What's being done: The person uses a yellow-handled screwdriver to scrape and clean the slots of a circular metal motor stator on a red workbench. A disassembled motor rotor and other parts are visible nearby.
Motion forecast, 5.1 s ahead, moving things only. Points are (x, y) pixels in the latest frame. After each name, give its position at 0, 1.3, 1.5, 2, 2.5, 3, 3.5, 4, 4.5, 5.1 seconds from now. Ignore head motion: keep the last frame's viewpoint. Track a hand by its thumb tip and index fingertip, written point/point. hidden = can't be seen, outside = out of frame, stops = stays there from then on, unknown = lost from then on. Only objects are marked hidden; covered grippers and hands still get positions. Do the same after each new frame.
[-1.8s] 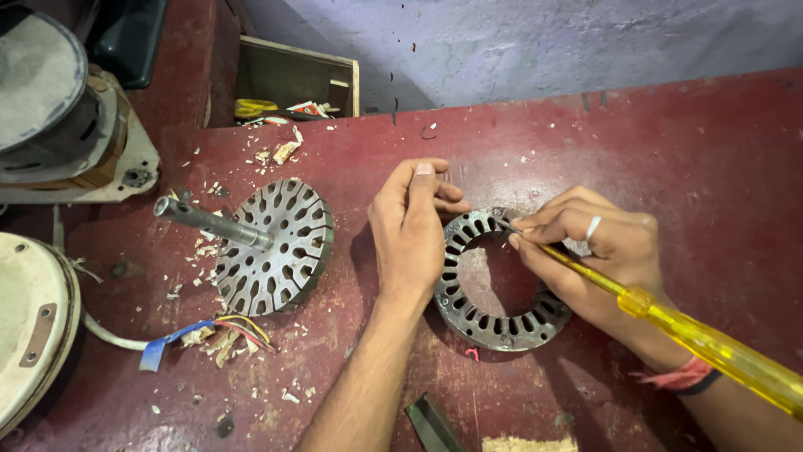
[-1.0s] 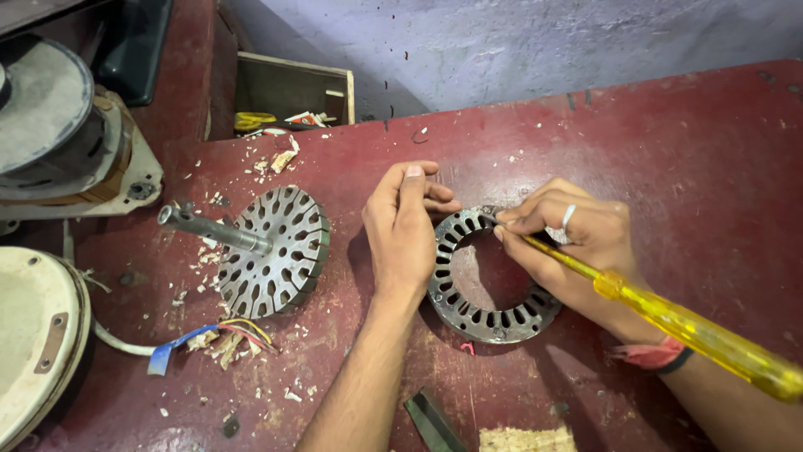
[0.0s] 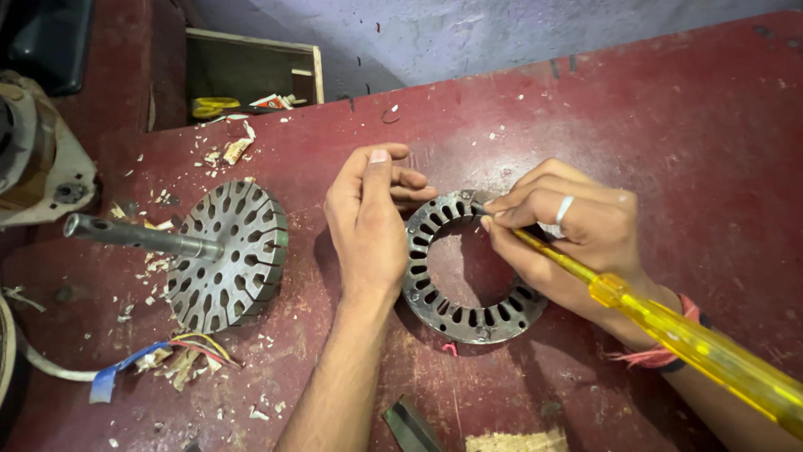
yellow-handled screwdriver: (610, 290) (628, 267) (636, 250) (655, 198) (656, 178) (645, 171) (651, 149) (654, 168) (657, 194) (656, 196)
right hand: (491, 223)/(507, 225) (501, 209)/(512, 209) (500, 206)/(511, 203) (506, 199)/(517, 197) (508, 193)/(521, 190) (503, 187)/(519, 185) (505, 180)/(512, 170) (504, 186)/(508, 180) (506, 196)/(515, 197) (503, 194)/(508, 192)

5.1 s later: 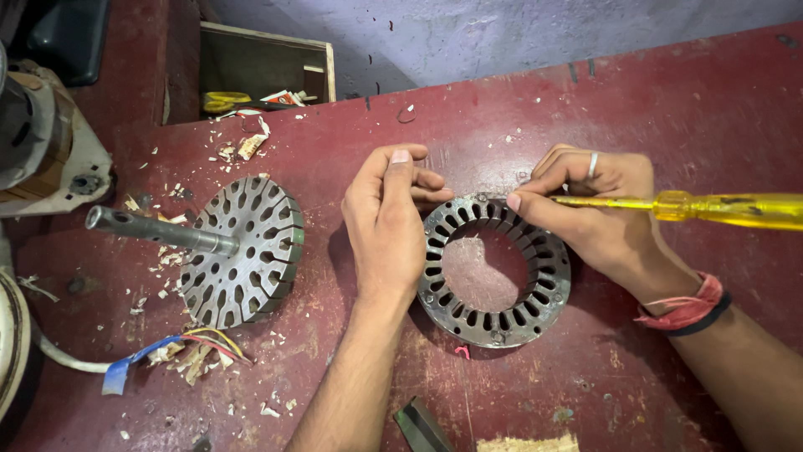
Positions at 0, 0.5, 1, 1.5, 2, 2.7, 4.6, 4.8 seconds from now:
yellow-handled screwdriver: (671, 206) (668, 196) (657, 198) (658, 189) (662, 183) (666, 164) (677, 193) (671, 184)
right hand: (516, 199)/(521, 198) (516, 194)/(520, 195) (505, 197)/(512, 199) (505, 190)/(515, 195) (508, 186)/(518, 194) (510, 167)/(532, 200) (516, 169)/(538, 209) (516, 171)/(531, 206)

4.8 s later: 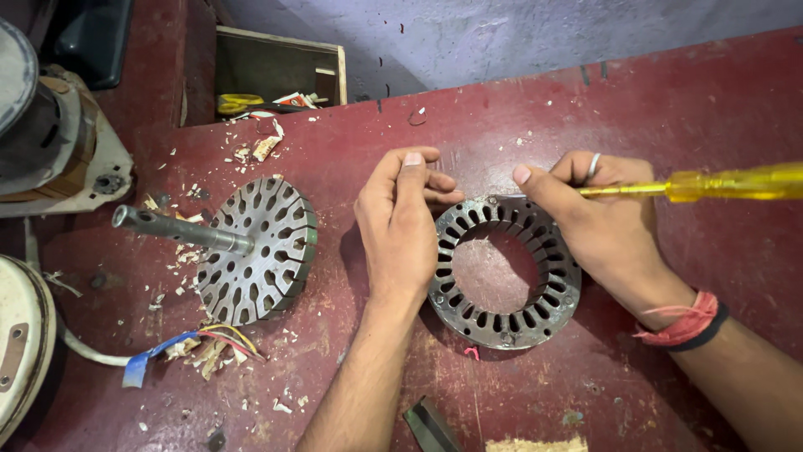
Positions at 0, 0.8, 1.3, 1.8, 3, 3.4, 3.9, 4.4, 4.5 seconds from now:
yellow-handled screwdriver: (684, 187) (666, 266) (670, 259) (670, 259) (689, 263) (673, 268) (677, 267) (674, 265) (669, 262)
right hand: (526, 173)/(541, 209) (525, 219)/(529, 208) (527, 214)/(532, 211) (524, 218)/(528, 216) (526, 230)/(534, 229) (523, 224)/(533, 228) (528, 225)/(534, 225) (525, 224)/(529, 223) (528, 217)/(530, 216)

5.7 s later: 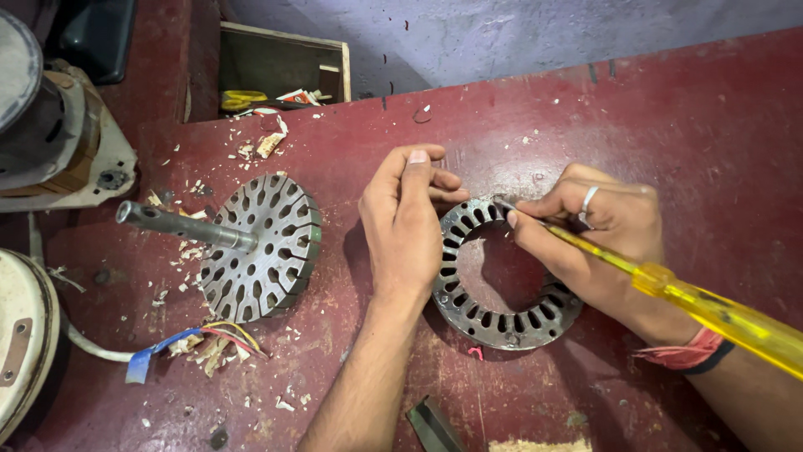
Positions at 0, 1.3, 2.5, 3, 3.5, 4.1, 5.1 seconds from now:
yellow-handled screwdriver: (652, 280) (660, 257) (677, 210) (676, 198) (674, 213) (663, 238) (685, 224)
right hand: (517, 217)/(527, 215) (517, 209)/(521, 204) (520, 195)/(521, 198) (521, 190)/(524, 199) (518, 193)/(526, 202) (511, 203)/(518, 209) (526, 197)/(531, 206)

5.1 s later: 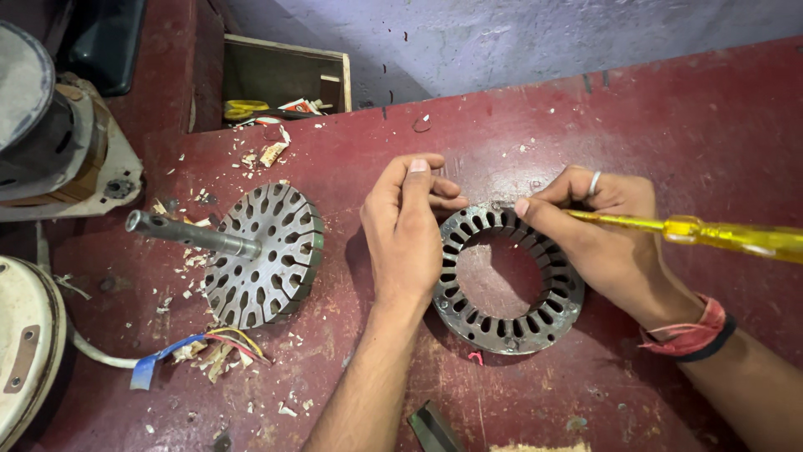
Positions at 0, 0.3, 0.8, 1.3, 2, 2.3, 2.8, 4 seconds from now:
right hand: (526, 203)/(531, 212) (527, 200)/(532, 212) (524, 200)/(535, 214) (524, 200)/(536, 215) (525, 203)/(540, 217) (527, 201)/(543, 214) (529, 207)/(538, 216) (521, 211)/(543, 228)

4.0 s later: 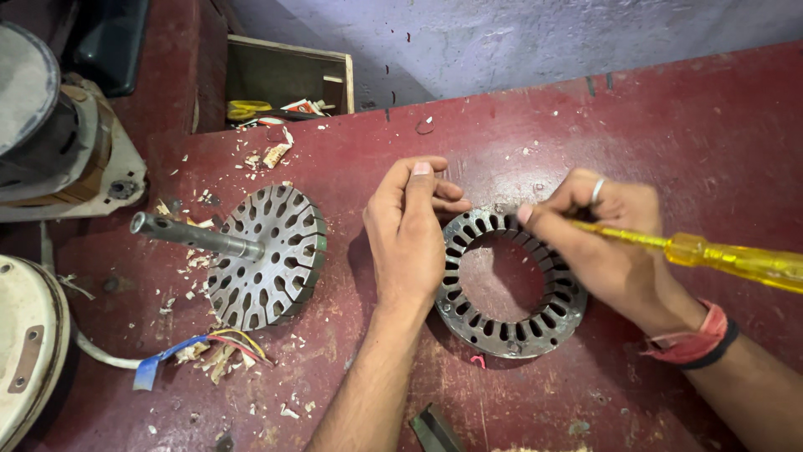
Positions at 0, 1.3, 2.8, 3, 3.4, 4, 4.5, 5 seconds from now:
yellow-handled screwdriver: (685, 250) (692, 246) (688, 244) (685, 250) (680, 243) (745, 242) (735, 223) (655, 209)
right hand: (524, 215)/(546, 232) (524, 221)/(539, 235) (528, 209)/(540, 222) (527, 210)/(539, 223) (526, 207)/(536, 218) (593, 163)/(602, 181) (587, 159)/(592, 170) (540, 151)/(535, 164)

